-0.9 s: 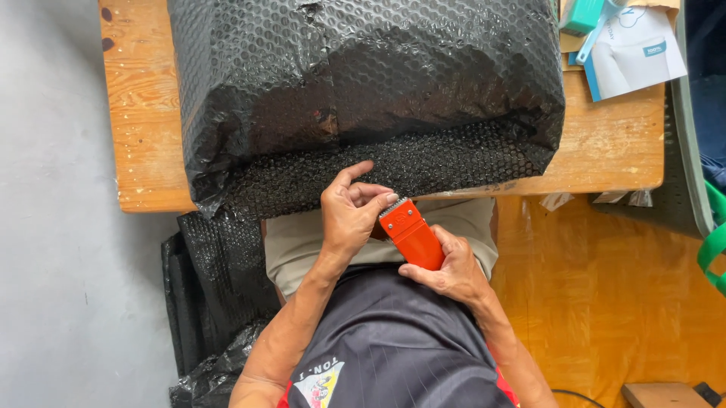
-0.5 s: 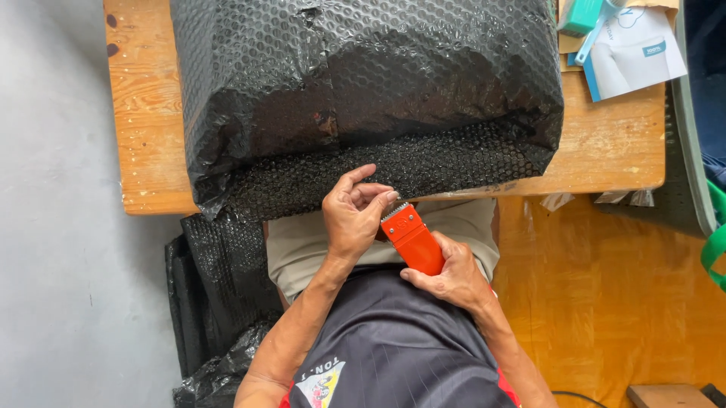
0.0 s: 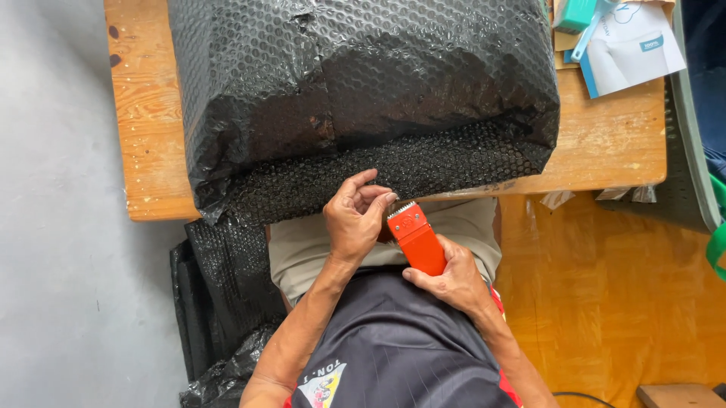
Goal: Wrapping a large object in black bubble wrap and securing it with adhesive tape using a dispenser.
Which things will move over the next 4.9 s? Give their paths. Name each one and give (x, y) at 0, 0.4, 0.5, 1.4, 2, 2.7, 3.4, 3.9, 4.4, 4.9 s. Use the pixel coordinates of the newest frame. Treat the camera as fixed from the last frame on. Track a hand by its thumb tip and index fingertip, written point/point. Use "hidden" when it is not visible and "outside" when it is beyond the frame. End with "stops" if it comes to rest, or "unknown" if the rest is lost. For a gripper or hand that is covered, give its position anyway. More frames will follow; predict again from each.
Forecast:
red tape dispenser: (417, 240) (417, 240) (418, 242) (414, 239) (414, 243) (415, 239) (425, 238) (439, 238) stops
left hand: (392, 194)/(375, 171) (394, 193)/(378, 171) (393, 192)/(376, 170) (394, 196)/(382, 176) (395, 193)/(381, 171) (396, 191)/(383, 170) (420, 215)/(430, 193) (441, 229)/(452, 201) (450, 270)/(447, 194) (440, 205)/(446, 178)
right hand: (407, 272)/(421, 256) (407, 272)/(419, 256) (407, 273)/(419, 256) (403, 272)/(415, 257) (408, 275)/(417, 259) (405, 270)/(417, 254) (404, 262)/(413, 253) (414, 260)/(428, 251) stops

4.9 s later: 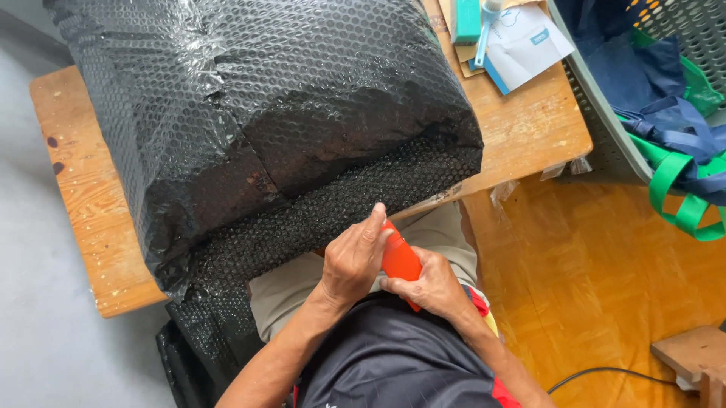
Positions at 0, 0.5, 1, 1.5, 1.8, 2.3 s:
red tape dispenser: (399, 256) (394, 255) (396, 262) (501, 182) (535, 96) (522, 111)
small piece of clear tape: hidden hidden hidden (363, 225) (378, 230) (391, 242)
left hand: (386, 230)/(382, 205) (376, 223)/(368, 201) (404, 289)/(389, 226) (356, 243)/(327, 205) (355, 236)/(322, 196) (388, 251)/(354, 202)
right hand: (385, 284)/(394, 274) (379, 281)/(394, 267) (379, 286)/(388, 277) (468, 198)/(504, 200) (501, 115)/(542, 111) (429, 206)/(432, 194)

